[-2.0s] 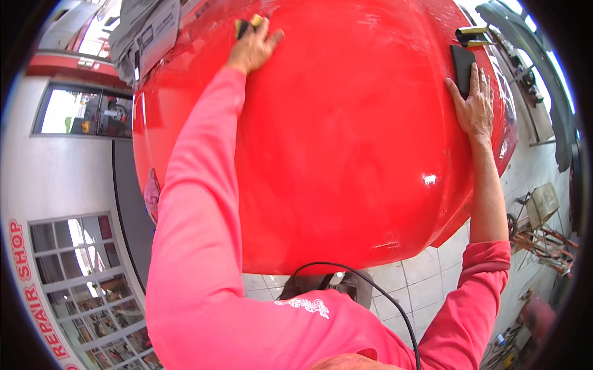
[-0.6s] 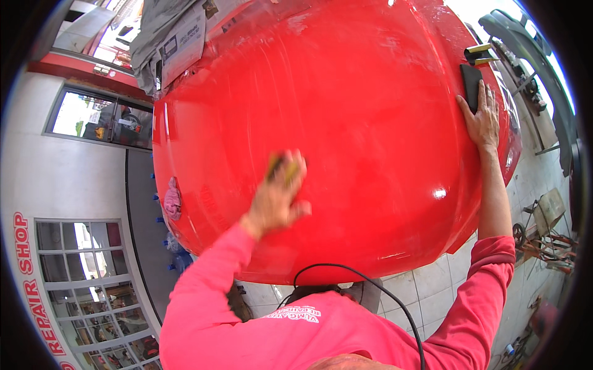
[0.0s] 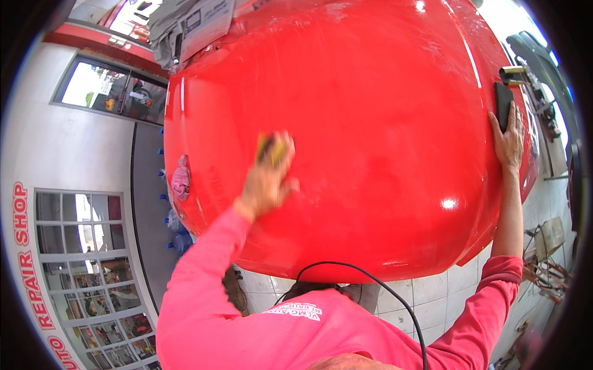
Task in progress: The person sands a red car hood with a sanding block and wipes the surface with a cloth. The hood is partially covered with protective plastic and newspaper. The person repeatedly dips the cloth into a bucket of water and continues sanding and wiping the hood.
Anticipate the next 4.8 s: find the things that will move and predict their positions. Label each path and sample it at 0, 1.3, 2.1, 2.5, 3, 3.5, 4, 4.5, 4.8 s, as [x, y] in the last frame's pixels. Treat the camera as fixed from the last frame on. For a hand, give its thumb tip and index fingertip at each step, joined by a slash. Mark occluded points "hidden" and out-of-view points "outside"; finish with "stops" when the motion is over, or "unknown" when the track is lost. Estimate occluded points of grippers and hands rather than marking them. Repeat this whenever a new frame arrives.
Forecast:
yellow and black sanding block: [271, 150] [183, 170] [221, 214] [205, 252] [191, 271] [173, 227] [160, 179] [198, 139] [216, 137]
pink cloth: [181, 179] [184, 174] [213, 237] [187, 267] [183, 275] [179, 255] [150, 180] [188, 136] [212, 130]
left hand: [301, 185]/[292, 143] [204, 167]/[194, 161] [238, 230]/[227, 216] [209, 263]/[210, 253] [196, 272]/[196, 269] [196, 254]/[198, 256] [164, 180]/[164, 177] [201, 141]/[202, 139] [224, 139]/[220, 132]
right hand: [492, 113]/[515, 101] [440, 297]/[471, 302] [328, 312]/[357, 308] [255, 256]/[280, 248] [254, 162]/[291, 159] [275, 113]/[316, 121] [216, 71]/[236, 53] [236, 71]/[257, 54] unknown

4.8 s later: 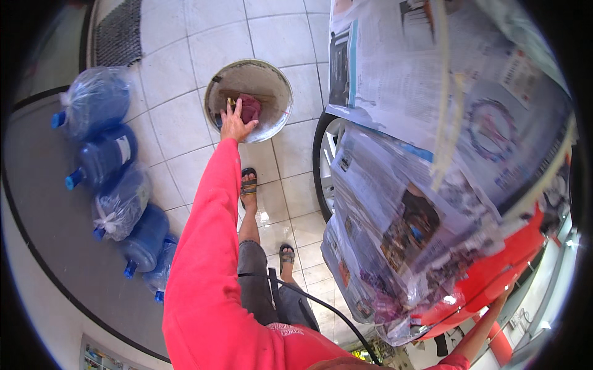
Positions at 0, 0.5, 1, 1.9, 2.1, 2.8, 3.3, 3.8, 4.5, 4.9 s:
yellow and black sanding block: [226, 108] hidden hidden hidden hidden hidden [453, 305] [449, 310] [440, 321] [443, 319]
pink cloth: [247, 108] [245, 121] [243, 137] [220, 306] [207, 324] [489, 276] [488, 287] [486, 274] [513, 229] [518, 227]
left hand: [257, 122]/[238, 97] [247, 114]/[242, 109] [237, 134]/[226, 124] [203, 283]/[191, 276] [204, 290]/[203, 286] [481, 324]/[488, 302] [442, 305]/[456, 304] [442, 310]/[453, 308] [433, 317]/[441, 318] [436, 316]/[445, 316]

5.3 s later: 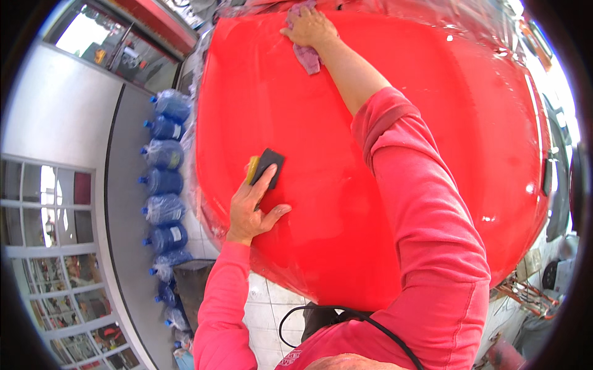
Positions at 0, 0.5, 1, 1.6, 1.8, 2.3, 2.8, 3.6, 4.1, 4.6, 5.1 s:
yellow and black sanding block: [265, 169] [251, 160] [202, 271] [200, 253] [196, 284] [414, 236] [441, 143] [405, 127] [328, 76] [350, 109] [342, 180]
pink cloth: [304, 39] [315, 149] [490, 232] [303, 236] [394, 245] [509, 214] [521, 225] [523, 217] [519, 208] [527, 216] [528, 216]
left hand: [291, 209]/[271, 168] [260, 176]/[254, 155] [199, 274]/[193, 267] [187, 258]/[190, 249] [188, 285]/[188, 267] [418, 235]/[419, 224] [443, 173]/[453, 144] [422, 163]/[417, 126] [380, 117]/[376, 85] [356, 141]/[367, 114] [359, 205]/[362, 169]
right hand: [278, 34]/[284, 17] [304, 144]/[303, 114] [485, 199]/[507, 199] [297, 247]/[288, 229] [386, 245]/[391, 226] [509, 195]/[518, 185] [516, 207]/[524, 197] [519, 202]/[523, 195] [505, 192]/[521, 186] [508, 189]/[522, 182] [511, 194]/[525, 190]

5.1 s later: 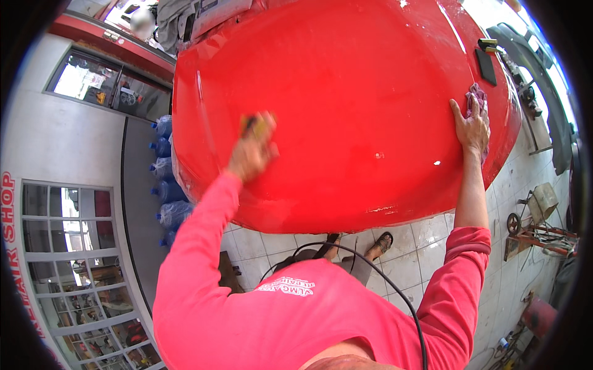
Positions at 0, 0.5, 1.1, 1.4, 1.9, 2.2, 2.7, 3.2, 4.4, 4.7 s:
yellow and black sanding block: [252, 127] [244, 191] [218, 167] [221, 150] [212, 107] [206, 109] [196, 112] [225, 161] [243, 190] [193, 93]
pink cloth: [477, 111] [477, 105] [483, 110] [481, 108] [477, 103] [480, 108] [470, 113] [466, 113] [479, 110] [465, 98]
left hand: [273, 143]/[268, 116] [264, 208]/[260, 181] [248, 169]/[227, 150] [252, 153]/[229, 134] [217, 111]/[209, 89] [212, 109]/[202, 86] [190, 102]/[196, 101] [244, 166]/[230, 147] [263, 201]/[249, 174] [210, 93]/[201, 80]
right hand: [450, 100]/[473, 93] [454, 101]/[475, 94] [459, 104]/[481, 97] [460, 101]/[481, 94] [455, 101]/[476, 92] [457, 102]/[478, 95] [441, 98]/[463, 92] [438, 95]/[462, 88] [456, 103]/[478, 96] [442, 93]/[464, 85]

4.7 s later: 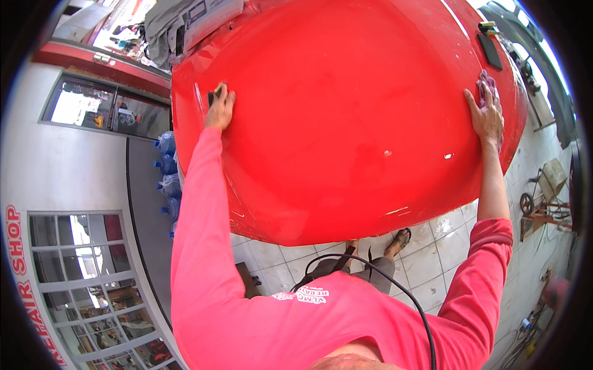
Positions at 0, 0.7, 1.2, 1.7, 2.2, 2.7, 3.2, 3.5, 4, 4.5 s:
yellow and black sanding block: [216, 96] [251, 67] [293, 56] [386, 161] [387, 86] [370, 36] [397, 32] [453, 150] [463, 107] [464, 67]
pink cloth: [487, 95] [485, 94] [484, 96] [474, 91] [496, 94] [487, 87] [488, 87] [492, 89] stops
left hand: [234, 95]/[223, 83] [279, 80]/[268, 62] [325, 68]/[308, 51] [401, 181]/[402, 150] [410, 112]/[396, 80] [390, 54]/[377, 34] [416, 46]/[405, 29] [453, 179]/[464, 149] [462, 136]/[476, 112] [476, 96]/[467, 67]
right hand: [465, 91]/[486, 82] [462, 92]/[483, 82] [470, 101]/[478, 96] [469, 87]/[476, 76] [492, 103]/[497, 93] [485, 98]/[489, 88] [486, 97]/[489, 88] stops

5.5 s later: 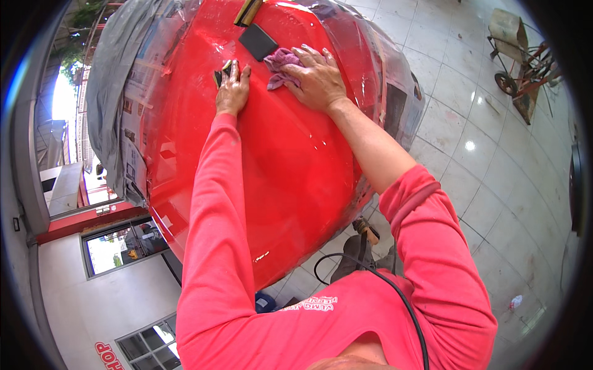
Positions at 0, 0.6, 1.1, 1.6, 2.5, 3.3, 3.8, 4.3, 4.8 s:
yellow and black sanding block: [225, 75] [232, 72] [215, 85] [224, 129] [242, 182] [272, 146] [248, 106] [221, 92] [218, 113]
pink cloth: [283, 68] [294, 67] [289, 69] [305, 61] [316, 51] [267, 97] [298, 57] [316, 27] [489, 52]
left hand: [254, 75]/[237, 63] [258, 68]/[245, 58] [240, 84]/[227, 74] [248, 133]/[234, 116] [269, 188]/[248, 171] [305, 156]/[287, 133] [280, 107]/[256, 93] [240, 82]/[223, 79] [236, 101]/[221, 101]
right hand: [287, 82]/[283, 66] [297, 80]/[295, 66] [292, 80]/[288, 65] [308, 74]/[304, 59] [318, 62]/[314, 46] [262, 102]/[258, 99] [310, 68]/[294, 58] [323, 25]/[306, 23] [483, 43]/[481, 45]

